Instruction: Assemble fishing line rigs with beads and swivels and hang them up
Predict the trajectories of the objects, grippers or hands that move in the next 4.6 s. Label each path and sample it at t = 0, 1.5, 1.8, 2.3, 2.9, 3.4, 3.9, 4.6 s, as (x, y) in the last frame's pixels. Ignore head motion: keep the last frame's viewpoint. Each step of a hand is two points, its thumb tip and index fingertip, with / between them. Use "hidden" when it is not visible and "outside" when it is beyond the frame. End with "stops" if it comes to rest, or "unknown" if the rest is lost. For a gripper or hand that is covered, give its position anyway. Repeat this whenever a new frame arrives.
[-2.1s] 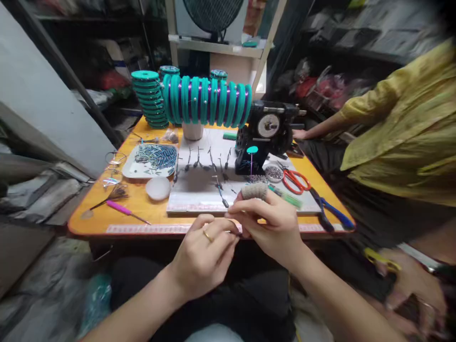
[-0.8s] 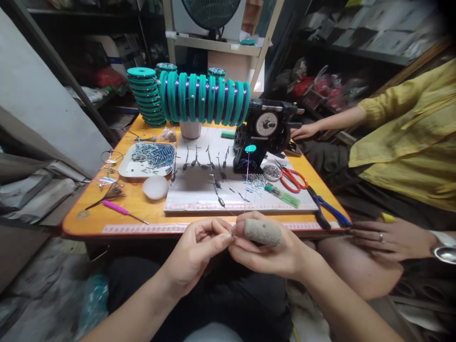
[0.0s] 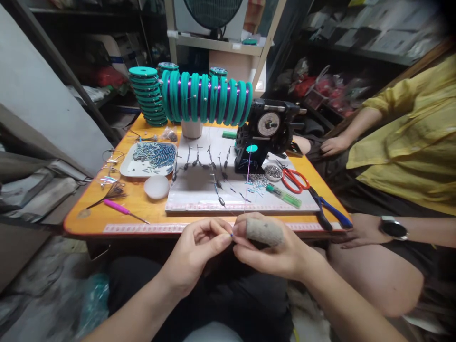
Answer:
fishing line rig with sinker and swivel: (221, 200) (225, 202) (214, 198) (226, 194) (218, 185) (224, 197) (230, 194) (206, 201)
left hand: (235, 236)/(226, 248) (229, 240)/(240, 246) (224, 236)/(222, 246) (221, 239)/(221, 248) (217, 239)/(226, 242) (209, 231)/(213, 239) (211, 215)/(218, 223) (221, 222)/(221, 226)
right hand: (237, 245)/(236, 248) (232, 212)/(229, 218) (242, 229)/(236, 224) (245, 248)/(231, 244) (222, 213)/(214, 218) (226, 232)/(220, 230) (234, 225)/(229, 223) (227, 222)/(224, 219)

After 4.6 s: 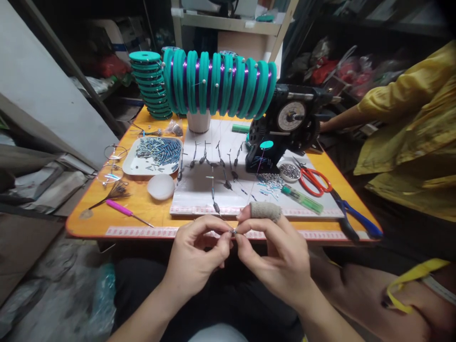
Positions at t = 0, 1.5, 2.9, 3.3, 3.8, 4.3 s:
pink-handled hook tool: (126, 211) (126, 211) (126, 211) (126, 211) (126, 211) (128, 228)
fishing line rig with sinker and swivel: (216, 206) (221, 203) (228, 202) (230, 206) (208, 213) (214, 209)
left hand: (233, 233)/(232, 236) (219, 242)/(226, 242) (216, 238)/(220, 241) (218, 242)/(220, 246) (177, 244)/(173, 246) (143, 250)/(155, 247)
right hand: (239, 232)/(237, 230) (238, 243)/(233, 238) (245, 245)/(238, 245) (236, 257)/(228, 258) (206, 262)/(196, 267) (217, 253)/(209, 256)

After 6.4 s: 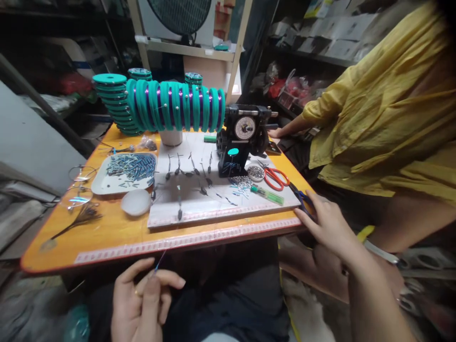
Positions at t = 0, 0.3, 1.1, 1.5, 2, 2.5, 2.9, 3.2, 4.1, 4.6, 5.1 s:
pink-handled hook tool: (155, 273) (165, 318) hidden hidden hidden hidden (156, 311) (161, 313) hidden hidden hidden
blue-handled pliers: (303, 201) (272, 237) (199, 265) (184, 271) (186, 276) (184, 278) (178, 272) (178, 278) (285, 203) stops
fishing line rig with sinker and swivel: (180, 214) (161, 212) (175, 217) (165, 217) (163, 217) (157, 220) (171, 218) (160, 217) (173, 216) (170, 205) (168, 215)
left hand: (160, 269)/(153, 260) (166, 262)/(169, 269) (155, 267)/(166, 273) (161, 267)/(170, 277) (157, 269)/(164, 273) (143, 275)/(151, 284) (145, 269)/(152, 279) (145, 268)/(152, 279) (151, 276)/(155, 291) (154, 256)/(156, 260) (139, 222)/(158, 255)
right hand: (298, 207)/(310, 190) (278, 251)/(271, 224) (200, 285)/(195, 258) (196, 289)/(188, 264) (188, 292)/(183, 273) (184, 301)/(179, 281) (186, 292)/(176, 271) (180, 290)/(176, 272) (267, 210)/(270, 184) (182, 217)/(175, 181) (185, 208)/(178, 213)

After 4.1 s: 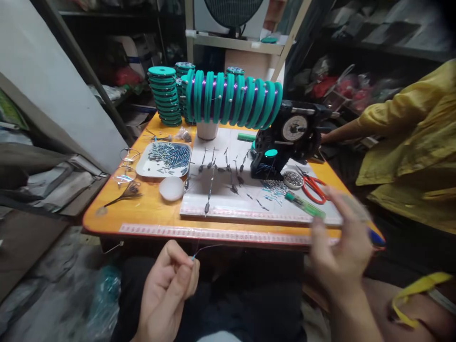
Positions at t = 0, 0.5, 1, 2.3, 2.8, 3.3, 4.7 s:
pink-handled hook tool: hidden hidden hidden hidden (146, 240) hidden (205, 320)
fishing line rig with sinker and swivel: (207, 207) (211, 196) (210, 206) (215, 203) (211, 207) (208, 209) (211, 203)
left hand: (185, 260)/(186, 275) (192, 243)/(193, 246) (185, 207)/(197, 242) (139, 240)/(168, 268) (185, 269)/(209, 267) (190, 201)/(194, 239) (208, 258)/(203, 254)
right hand: (307, 221)/(318, 193) (225, 210)/(220, 173) (228, 202)/(219, 206) (210, 251)/(186, 216) (214, 237)/(206, 207) (223, 217)/(228, 214) unknown

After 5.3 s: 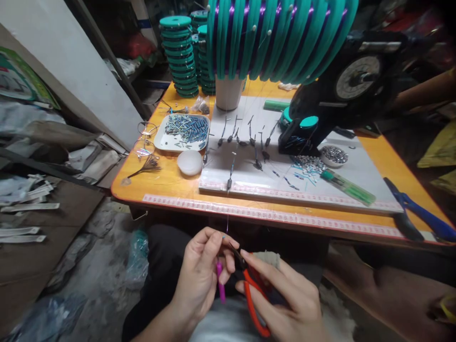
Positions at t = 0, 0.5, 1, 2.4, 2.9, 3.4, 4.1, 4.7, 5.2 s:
pink-handled hook tool: (221, 282) (219, 274) hidden (152, 175) (168, 179) stops
red-handled scissors: (252, 293) (248, 288) (336, 237) (369, 173) stops
fishing line rig with sinker and swivel: (229, 184) (233, 184) (230, 181) (231, 163) (234, 160) (236, 187) (234, 177) (232, 178) (232, 174)
left hand: (227, 230)/(228, 245) (224, 233)/(230, 243) (219, 232)/(227, 231) (180, 194)/(189, 190) (250, 180)/(255, 168) (217, 263)/(222, 246) (254, 245)/(265, 252) (274, 232)/(273, 212) (268, 232)/(275, 238)
right hand: (248, 281)/(244, 255) (247, 274)/(240, 251) (321, 232)/(337, 208) (235, 111)/(238, 87) (237, 104)/(228, 128) (231, 248)/(225, 253) (304, 201)/(311, 179) (310, 218)/(301, 214) (335, 199)/(336, 181)

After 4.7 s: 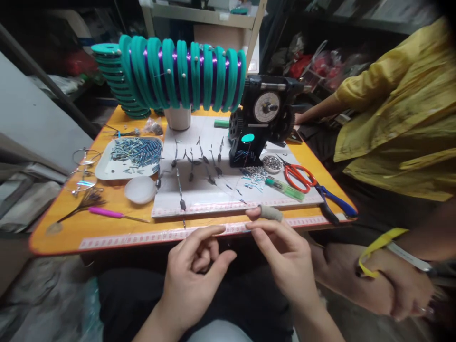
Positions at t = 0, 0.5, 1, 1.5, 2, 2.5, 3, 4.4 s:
green lighter: (284, 189) (281, 187) (280, 245) (248, 258) (245, 260) (242, 257) (248, 261) (273, 185)
fishing line rig with sinker and swivel: (182, 203) (181, 199) (180, 185) (178, 184) (177, 184) (177, 184) (178, 184) (181, 187)
left hand: (226, 250)/(223, 230) (222, 251)/(226, 256) (235, 258)/(240, 260) (232, 253)/(235, 251) (232, 251)/(234, 250) (231, 251)/(233, 248) (235, 254)/(235, 252) (213, 263)/(212, 262)
right hand: (254, 228)/(247, 226) (273, 205)/(271, 189) (282, 249)/(274, 239) (251, 236)/(245, 264) (246, 234)/(242, 264) (243, 234)/(240, 263) (260, 240)/(242, 267) (278, 189)/(278, 176)

